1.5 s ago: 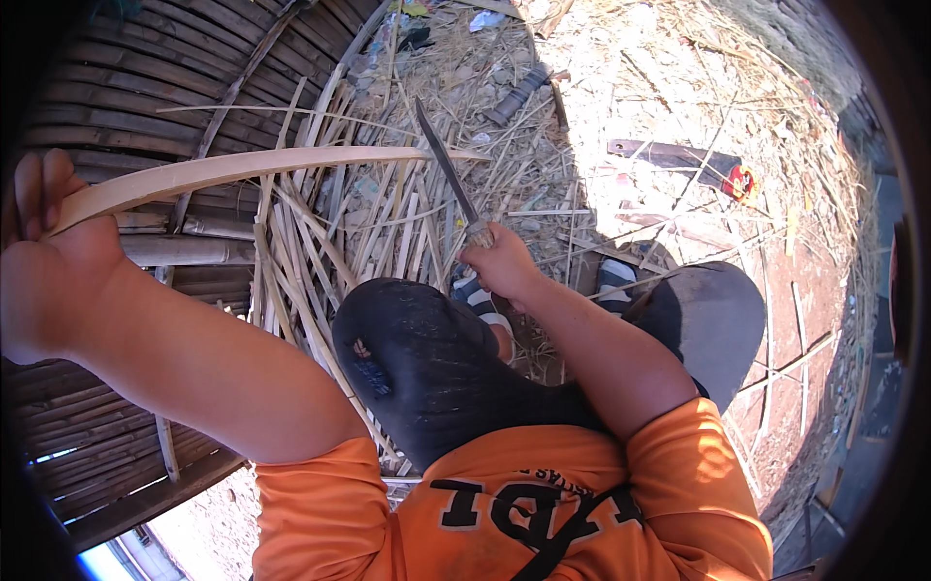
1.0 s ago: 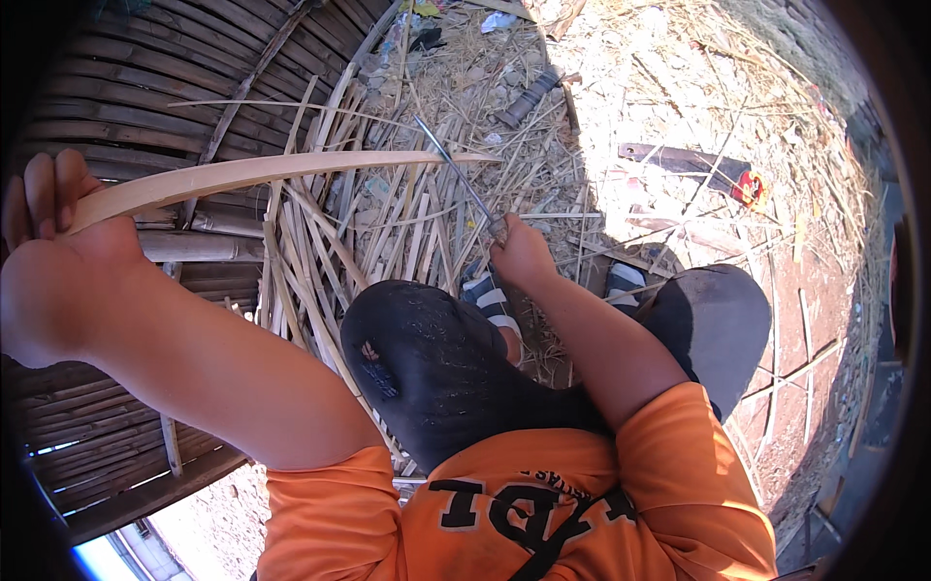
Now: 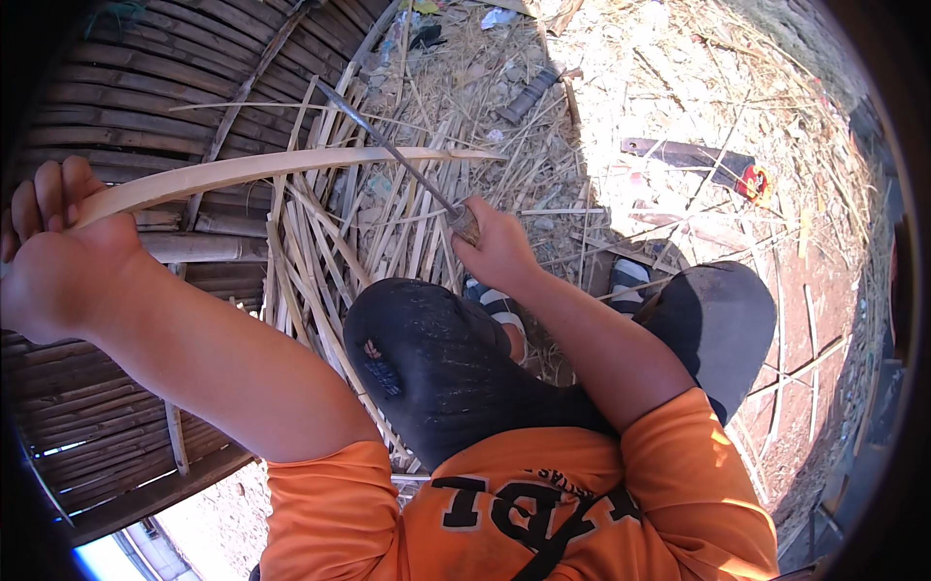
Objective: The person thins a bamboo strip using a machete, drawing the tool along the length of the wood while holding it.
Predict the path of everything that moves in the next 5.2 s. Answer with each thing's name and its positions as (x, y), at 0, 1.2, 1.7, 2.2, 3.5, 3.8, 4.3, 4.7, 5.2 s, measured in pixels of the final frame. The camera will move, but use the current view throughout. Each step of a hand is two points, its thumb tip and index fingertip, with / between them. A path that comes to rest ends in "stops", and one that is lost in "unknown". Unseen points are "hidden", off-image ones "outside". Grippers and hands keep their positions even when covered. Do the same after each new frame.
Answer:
long pale bamboo strip: (284, 163) (291, 166) (294, 169) (295, 170) (299, 183) (300, 181) (300, 180) (301, 179) (311, 179)
machete with wooden handle: (404, 164) (424, 181) (429, 180) (470, 181) (437, 200) (514, 199) (489, 160) (507, 186) (519, 194)
right hand: (462, 241)/(472, 220) (478, 249)/(488, 234) (470, 248)/(480, 233) (481, 252)/(488, 237) (479, 261)/(487, 241) (518, 263)/(531, 258) (505, 227)/(520, 214) (512, 239)/(523, 228) (529, 250)/(541, 237)

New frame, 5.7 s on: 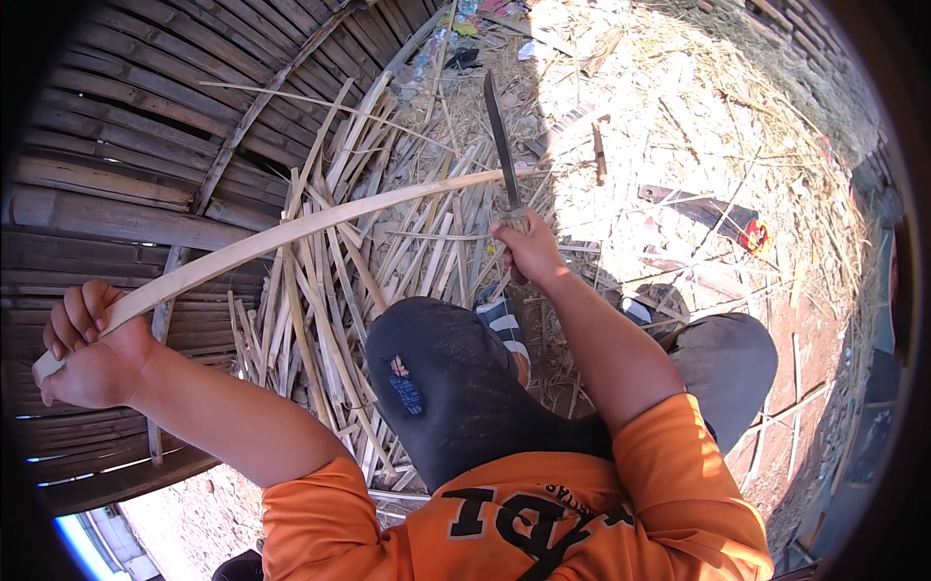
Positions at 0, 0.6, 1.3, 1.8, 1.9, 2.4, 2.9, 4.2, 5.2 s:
long pale bamboo strip: (305, 225) (376, 195) (512, 137) (462, 183) (459, 182) (439, 173) (494, 60) (555, 101) (560, 108)
machete with wooden handle: (506, 163) (585, 71) (579, 21) (662, 82) (609, 99) (693, 61) outside (659, 44) (612, 64)
left hand: (42, 399)/(64, 348) (132, 408)/(134, 357) (407, 258)/(384, 246) (343, 329)/(333, 335) (337, 333)/(327, 340) (324, 338)/(314, 345) (413, 154)/(416, 157) (493, 167)/(461, 182) (518, 208)/(491, 188)
right hand: (495, 232)/(505, 225) (533, 123)/(541, 120) (551, 117)/(559, 113) (699, 158)/(709, 139) (691, 170)/(699, 148) (718, 158)/(733, 148) (673, 115)/(682, 101) (703, 147)/(709, 128) (673, 160)/(680, 140)

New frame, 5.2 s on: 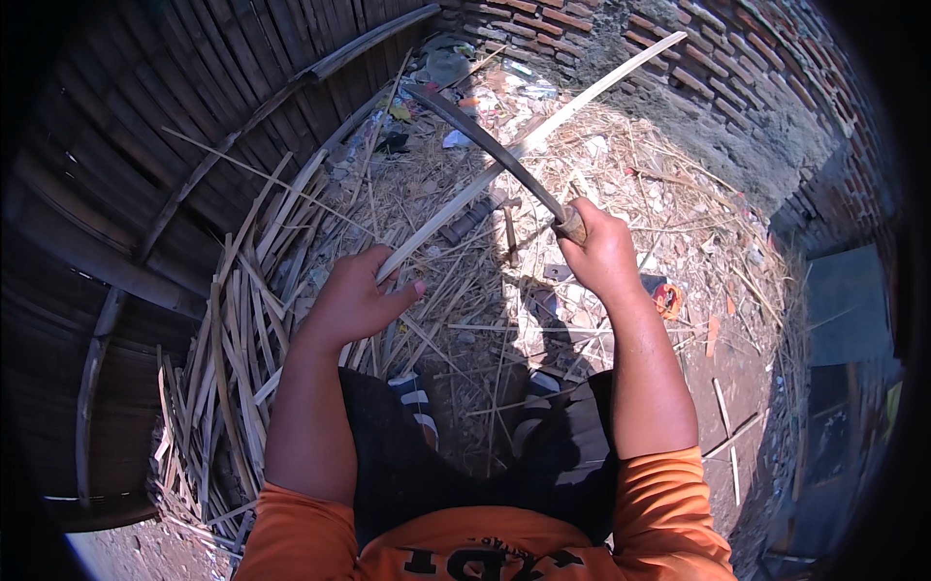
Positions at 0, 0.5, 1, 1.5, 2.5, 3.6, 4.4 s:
long pale bamboo strip: (458, 203) (456, 222) (452, 219) (464, 217) (460, 235) stops
machete with wooden handle: (509, 161) (477, 161) (411, 242) (432, 222) (427, 224) (503, 181) (531, 163)
left hand: (417, 293)/(395, 275) (434, 297)/(409, 284) (433, 281)/(410, 268) (439, 277)/(411, 262) (441, 288)/(411, 277) (422, 270)/(406, 268) (409, 263)/(396, 268)
right hand: (560, 243)/(566, 225) (530, 242)/(532, 219) (497, 278)/(499, 266) (514, 273)/(513, 248) (509, 281)/(507, 249) (556, 250)/(573, 236) (566, 235)/(581, 226)

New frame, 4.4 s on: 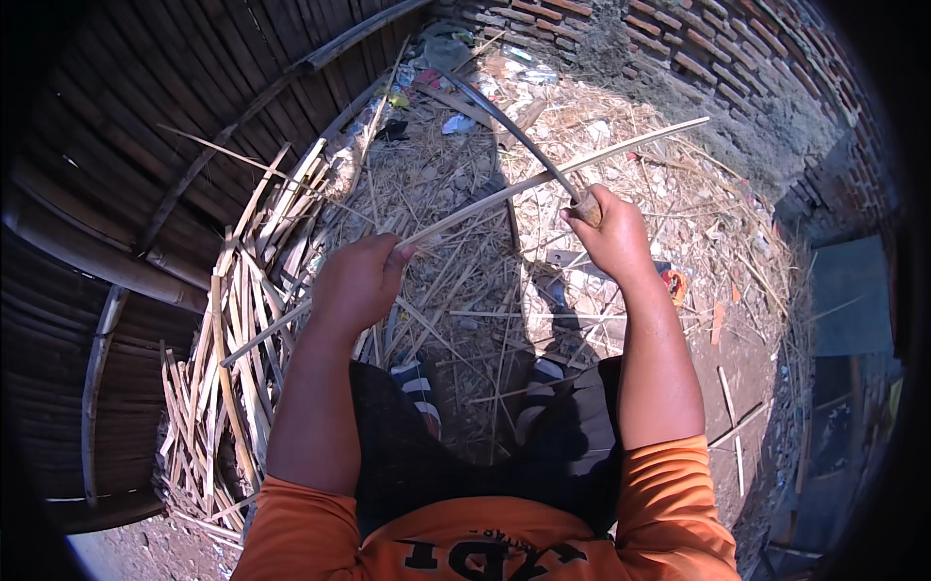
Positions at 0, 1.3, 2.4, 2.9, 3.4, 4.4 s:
long pale bamboo strip: (463, 215) (465, 197) (464, 198) (473, 193) (488, 185) (478, 193)
machete with wooden handle: (529, 145) (496, 144) (438, 227) (517, 147) (547, 129) (451, 223)
left hand: (405, 248)/(393, 254) (410, 250)/(408, 278) (416, 256)/(388, 258) (414, 248)/(397, 255) (420, 246)/(400, 260) (413, 244)/(390, 254)
right hand: (567, 218)/(582, 208) (550, 221)/(560, 206) (536, 254)/(537, 233) (579, 221)/(586, 201) (596, 216)/(605, 200) (554, 248)/(553, 227)

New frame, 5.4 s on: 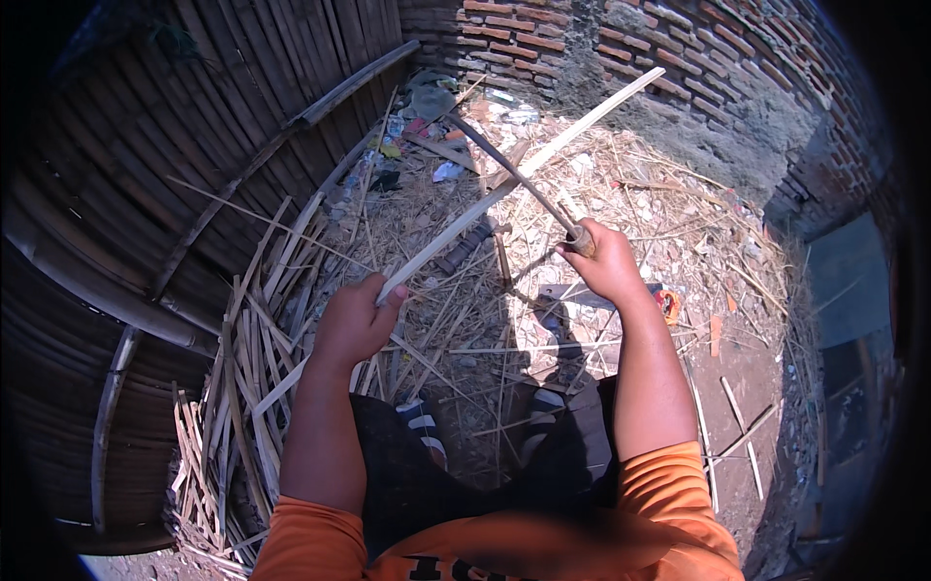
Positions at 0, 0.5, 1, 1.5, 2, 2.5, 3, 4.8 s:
long pale bamboo strip: (454, 231) (450, 237) (454, 238) (455, 241) (453, 246) (448, 244) (444, 261) (459, 257)
machete with wooden handle: (522, 180) (542, 168) (513, 188) (549, 171) (546, 167) (550, 166) (531, 179) (477, 228)
left hand: (403, 290)/(383, 303) (403, 290)/(386, 301) (407, 292)/(393, 301) (414, 292)/(399, 298) (412, 293)/(400, 297) (407, 294)/(394, 301) (412, 300)/(397, 308) (422, 313)/(400, 306)
right hand: (561, 253)/(575, 246) (567, 244)/(580, 233) (573, 257)/(580, 244) (574, 243)/(587, 234) (571, 236)/(586, 231) (572, 241)/(587, 231) (559, 253)/(576, 241) (540, 277)/(546, 260)

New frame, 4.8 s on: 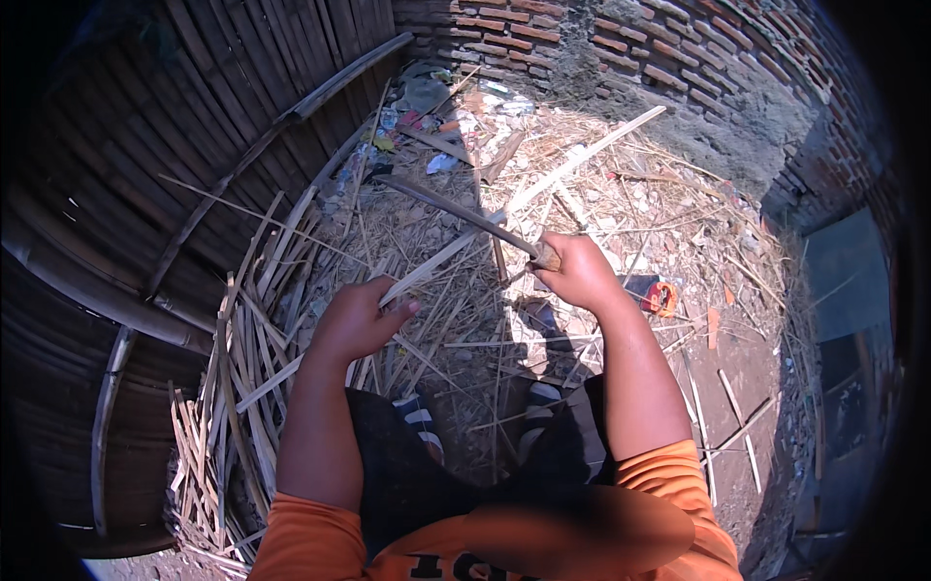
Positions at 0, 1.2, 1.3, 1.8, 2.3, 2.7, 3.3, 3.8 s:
long pale bamboo strip: (454, 248) (439, 236) (441, 240) (448, 252) (420, 302) (420, 314) (411, 310) (407, 315)
machete with wooden handle: (473, 219) (462, 227) (428, 269) (429, 272) (438, 250) (435, 246) (452, 242) (419, 274)
left hand: (417, 306)/(395, 299) (410, 298)/(388, 291) (410, 300)/(388, 291) (420, 306)/(393, 300) (347, 434)/(339, 441) (336, 451)/(327, 457) (335, 441)/(326, 451) (337, 441)/(326, 451)
right hand: (538, 269)/(543, 252) (533, 273)/(537, 254) (522, 281)/(523, 263) (526, 281)/(524, 263) (519, 302)/(524, 282) (505, 311)/(507, 288) (512, 304)/(517, 282) (491, 325)/(498, 302)

